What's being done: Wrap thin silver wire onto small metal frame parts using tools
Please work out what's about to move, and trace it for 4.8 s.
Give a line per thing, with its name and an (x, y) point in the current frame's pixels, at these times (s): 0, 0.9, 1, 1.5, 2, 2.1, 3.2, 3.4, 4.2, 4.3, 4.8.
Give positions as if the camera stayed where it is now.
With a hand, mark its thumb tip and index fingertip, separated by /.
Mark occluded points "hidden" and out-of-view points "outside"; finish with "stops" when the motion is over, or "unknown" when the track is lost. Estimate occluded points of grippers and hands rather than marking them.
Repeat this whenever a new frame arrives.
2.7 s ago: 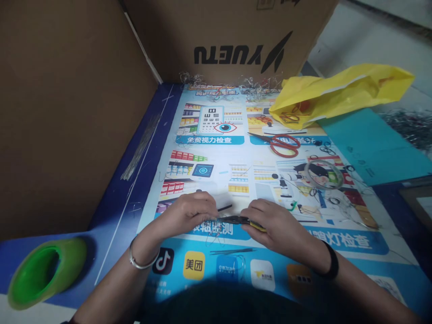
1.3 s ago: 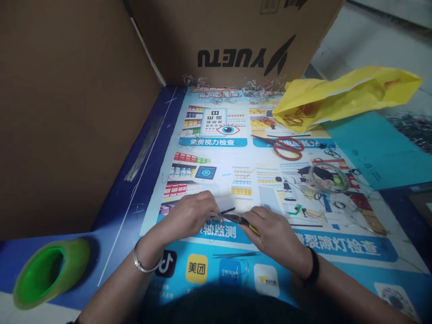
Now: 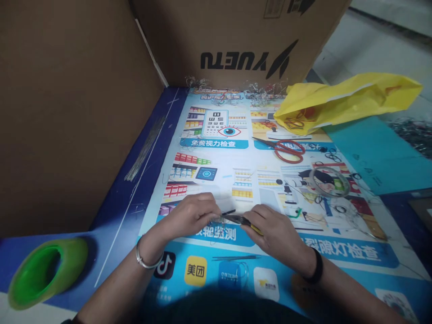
pliers with yellow and black handles: (245, 222) (247, 222) (247, 222) (245, 222) (245, 220) (245, 220) (252, 211) (254, 214) (248, 217) (249, 217) (248, 222)
tangle of thin silver wire pieces: (218, 224) (220, 223) (220, 223) (222, 221) (224, 216) (224, 216) (225, 208) (225, 208) (225, 216) stops
left hand: (218, 215)/(222, 218) (219, 215)/(224, 218) (219, 215)/(224, 218) (217, 214)/(219, 220) (215, 211)/(217, 217) (215, 210)/(216, 217) (215, 207)/(221, 208) (216, 208)/(223, 208) (216, 211)/(224, 213) stops
right hand: (243, 225)/(244, 221) (246, 226)/(244, 221) (246, 226)/(244, 222) (244, 225)/(243, 221) (244, 224)/(244, 223) (245, 224)/(244, 223) (251, 216)/(252, 219) (254, 217)/(257, 223) (248, 220)/(250, 225) (249, 221)/(252, 227) (247, 225)/(255, 232)

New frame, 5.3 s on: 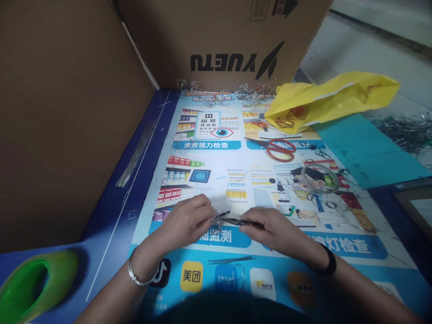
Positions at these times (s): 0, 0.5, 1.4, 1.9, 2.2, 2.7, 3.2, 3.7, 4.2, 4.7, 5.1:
pliers with yellow and black handles: (242, 222) (241, 223) (241, 225) (240, 225) (246, 222) (248, 216) (244, 218) (237, 220) (246, 215) stops
left hand: (212, 217)/(216, 221) (213, 216)/(214, 221) (212, 217)/(215, 223) (208, 216)/(211, 221) (207, 215)/(211, 218) (210, 215)/(213, 216) (210, 212)/(211, 214) (211, 211)/(213, 213) (210, 211)/(212, 213) (212, 212)/(213, 215) (212, 217)/(216, 218)
right hand: (242, 226)/(249, 234) (241, 229)/(247, 233) (240, 230)/(248, 238) (239, 229)/(249, 237) (247, 225)/(248, 228) (248, 219)/(246, 216) (245, 223)/(241, 217) (243, 224)/(240, 217) (247, 220)/(245, 213) (243, 221)/(240, 211) (247, 218)/(245, 210)

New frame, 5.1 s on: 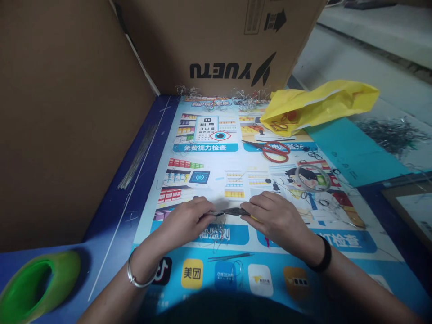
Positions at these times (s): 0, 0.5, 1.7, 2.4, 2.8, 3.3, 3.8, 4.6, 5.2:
pliers with yellow and black handles: (240, 212) (238, 217) (238, 221) (237, 228) (234, 231) (237, 227) (235, 225) (237, 225) (242, 224)
tangle of thin silver wire pieces: (218, 228) (219, 230) (216, 234) (213, 235) (212, 235) (213, 230) (215, 230) (218, 227) (218, 224)
left hand: (211, 216)/(216, 216) (213, 216)/(219, 216) (219, 225)/(217, 219) (214, 224)/(212, 217) (213, 226)/(211, 218) (212, 216)/(213, 220) (217, 219)/(218, 221) (210, 218)/(217, 219) (210, 218)/(217, 217)
right hand: (244, 215)/(242, 208) (244, 220)/(241, 212) (242, 225)/(240, 219) (238, 232)/(243, 233) (236, 235)/(241, 236) (242, 232)/(247, 233) (242, 230)/(247, 233) (245, 231)/(247, 230) (244, 226)/(247, 226)

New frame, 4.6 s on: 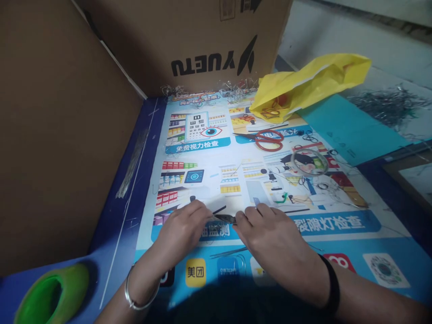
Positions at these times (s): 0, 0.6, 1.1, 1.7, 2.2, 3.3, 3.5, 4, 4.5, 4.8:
pliers with yellow and black handles: (233, 221) (238, 218) (239, 212) (240, 213) (235, 214) (235, 213) (234, 213) stops
tangle of thin silver wire pieces: (213, 225) (214, 222) (219, 217) (219, 218) (218, 217) stops
right hand: (242, 225)/(243, 225) (240, 221)/(244, 220) (241, 215)/(248, 220) (239, 217)/(240, 214) (238, 218)/(240, 215) (238, 216)/(237, 212) (237, 215)/(237, 212) (236, 215)/(239, 214) (240, 216)/(235, 208) (235, 214)/(237, 212)

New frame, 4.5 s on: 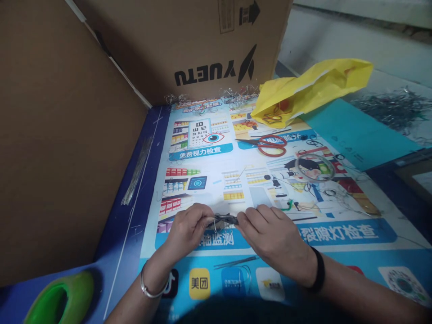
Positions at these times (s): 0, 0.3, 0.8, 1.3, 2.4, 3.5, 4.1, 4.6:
pliers with yellow and black handles: (233, 221) (235, 220) (235, 222) (233, 222) (240, 226) (240, 237) (238, 240) (234, 239)
tangle of thin silver wire pieces: (218, 225) (220, 223) (224, 221) (224, 223) (222, 239) (214, 254) (208, 255) (208, 254)
left hand: (209, 218)/(213, 218) (210, 219)/(215, 219) (212, 222)/(216, 220) (211, 222)/(217, 220) (209, 225)/(213, 229) (209, 238)/(214, 245) (211, 240)/(217, 246) (213, 241)/(219, 248)
right hand: (244, 224)/(239, 217) (239, 223)/(241, 220) (242, 228)/(242, 221) (244, 229)/(239, 219) (242, 232)/(237, 225) (241, 248)/(235, 237) (238, 247)/(236, 238) (238, 246)/(241, 237)

